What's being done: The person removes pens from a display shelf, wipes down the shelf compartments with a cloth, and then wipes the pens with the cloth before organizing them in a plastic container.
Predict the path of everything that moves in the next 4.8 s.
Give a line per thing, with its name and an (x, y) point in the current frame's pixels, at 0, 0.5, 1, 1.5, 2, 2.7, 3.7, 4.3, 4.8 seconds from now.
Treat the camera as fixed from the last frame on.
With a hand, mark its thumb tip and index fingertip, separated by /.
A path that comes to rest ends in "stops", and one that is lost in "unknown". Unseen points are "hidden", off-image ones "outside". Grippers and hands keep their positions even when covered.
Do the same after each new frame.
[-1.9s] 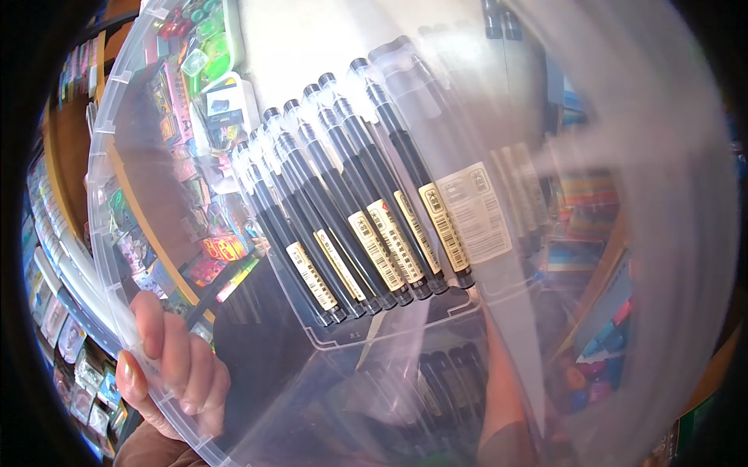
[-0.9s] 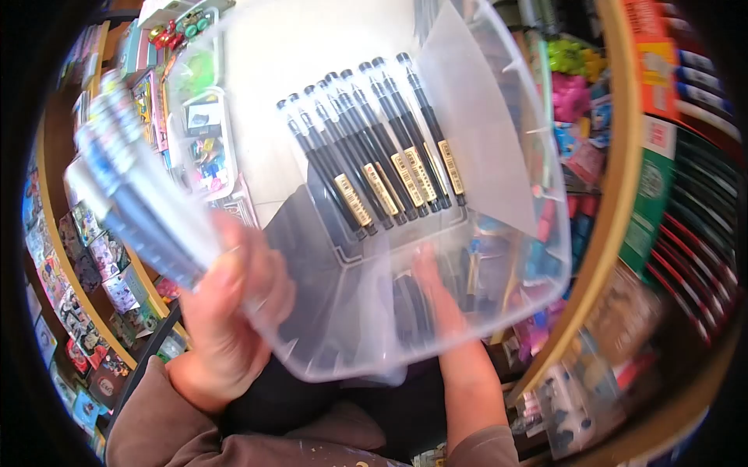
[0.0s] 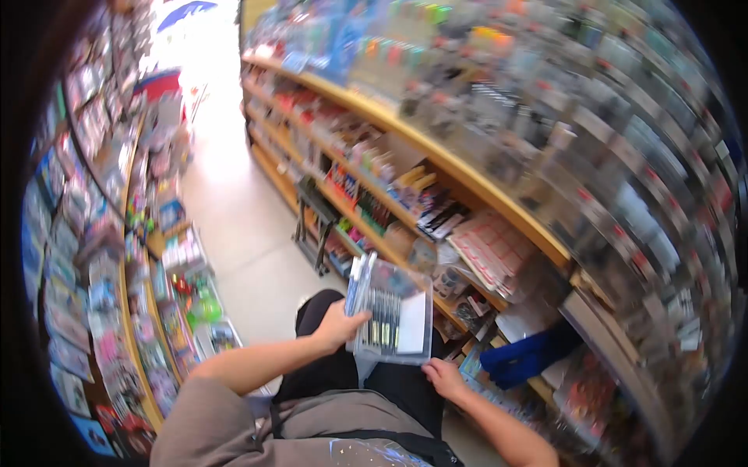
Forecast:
clear plastic container with black pens: (392, 312) (427, 345) (408, 356) stops
bunch of blue and white pens: (358, 290) (408, 320) (406, 329) (444, 323) (428, 348) (413, 325) (418, 336) stops
left hand: (370, 314)/(366, 314) (408, 356)/(404, 352) (393, 343)/(385, 332) (435, 338)/(425, 346) (416, 362)/(408, 369) (404, 330)/(420, 343) (411, 342)/(411, 360) stops
right hand: (423, 366)/(424, 368) (482, 386)/(488, 370) (422, 358)/(434, 359) (411, 380)/(415, 372) (439, 368)/(441, 361) (451, 310)/(445, 307) (435, 321)/(441, 313) (442, 318)/(448, 310) (449, 314)/(454, 310)

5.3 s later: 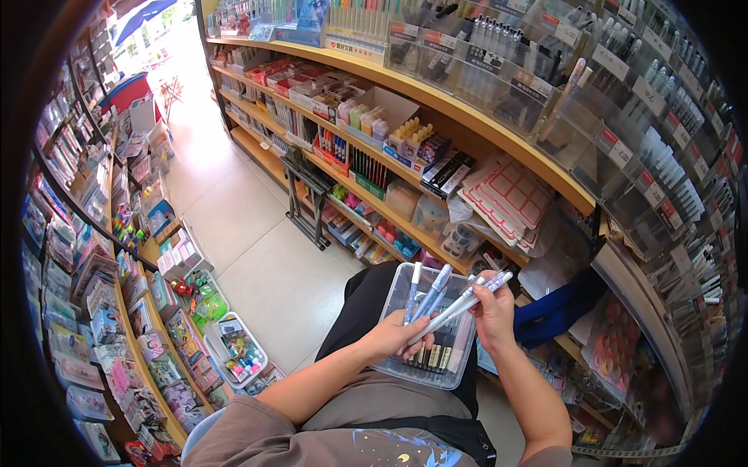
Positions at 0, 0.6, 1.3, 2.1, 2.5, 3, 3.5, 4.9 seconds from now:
bunch of blue and white pens: (439, 309) (428, 305) (431, 302) (426, 307) (430, 308) (436, 308) (438, 307) (425, 303)
left hand: (427, 317)/(437, 328) (420, 303)/(437, 305) (425, 315)/(440, 320) (434, 323)/(439, 332) (436, 324)/(439, 333) (439, 323)/(445, 333) (439, 322)/(440, 338) (432, 331)/(431, 323)
right hand: (477, 284)/(482, 277) (455, 291)/(460, 283) (495, 266)/(490, 262) (447, 294)/(453, 296) (446, 298)/(450, 302) (461, 274)/(462, 269) (452, 278)/(453, 276) (609, 287)/(604, 274)

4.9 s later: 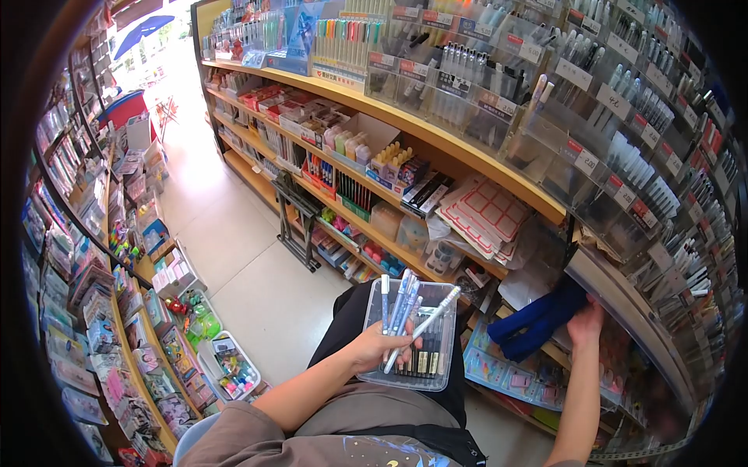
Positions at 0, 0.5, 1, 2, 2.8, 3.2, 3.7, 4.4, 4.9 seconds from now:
bunch of blue and white pens: (404, 314) (393, 304) (375, 288) (404, 296) (429, 274) (402, 253) (396, 258) (393, 268) (407, 273)
blue cloth: (538, 320) (477, 294) (425, 268) (438, 306) (462, 325) (453, 319) (451, 318) (444, 319) (450, 325)
left hand: (411, 341)/(411, 333) (406, 331)/(402, 325) (398, 310)/(393, 306) (411, 323)/(409, 318) (446, 296)/(449, 294) (424, 271)/(425, 268) (418, 276)/(420, 275) (412, 279)/(414, 277) (417, 294)/(415, 287)
right hand: (590, 292)/(585, 280) (492, 271)/(489, 256) (439, 247)/(412, 248) (429, 286)/(421, 285) (428, 307)/(421, 294) (415, 315)/(408, 308) (414, 315)/(407, 302) (415, 318)/(407, 303) (422, 309)/(413, 304)

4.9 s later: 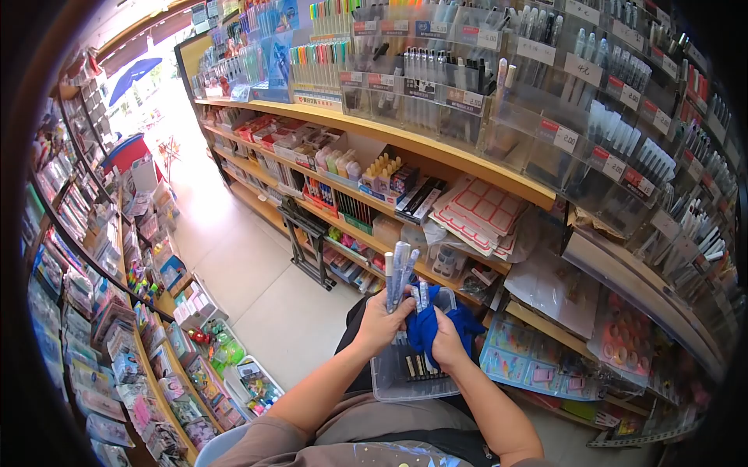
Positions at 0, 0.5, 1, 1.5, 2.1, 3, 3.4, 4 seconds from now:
bunch of blue and white pens: (401, 280) (369, 252) (375, 257) (416, 321) (425, 340) (432, 344) (420, 338) (418, 320)
blue cloth: (444, 327) (439, 322) (439, 322) (447, 319) (445, 320) (454, 308) (470, 307) (445, 315)
left hand: (412, 300)/(411, 292) (392, 266)/(387, 269) (394, 271)/(393, 276) (424, 333)/(422, 340) (431, 366)/(429, 358) (429, 378)/(433, 367) (410, 368)/(409, 368) (420, 339)/(420, 338)
right hand: (419, 313)/(410, 310) (410, 323)/(404, 311) (413, 322)/(408, 314) (437, 310)/(425, 298) (452, 310)/(428, 293) (465, 292)/(446, 286) (480, 288)/(466, 283) (435, 314)/(434, 301)

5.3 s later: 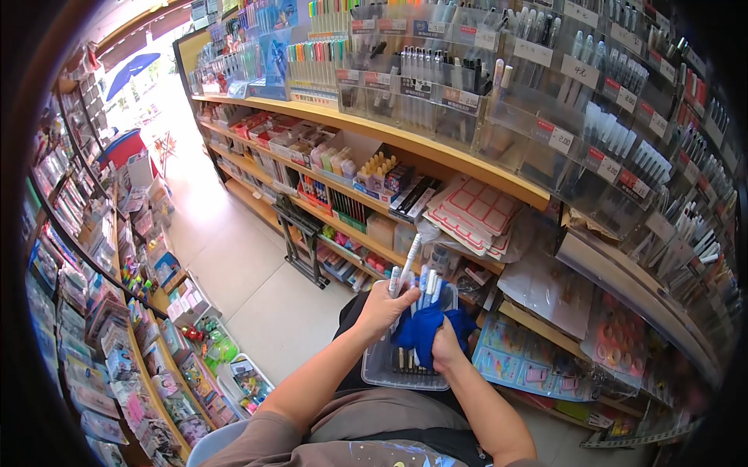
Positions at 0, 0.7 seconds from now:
bunch of blue and white pens: (413, 286) (393, 283)
left hand: (419, 290)/(417, 292) (405, 268)/(404, 271)
right hand: (418, 315)/(412, 314) (402, 329)/(397, 321)

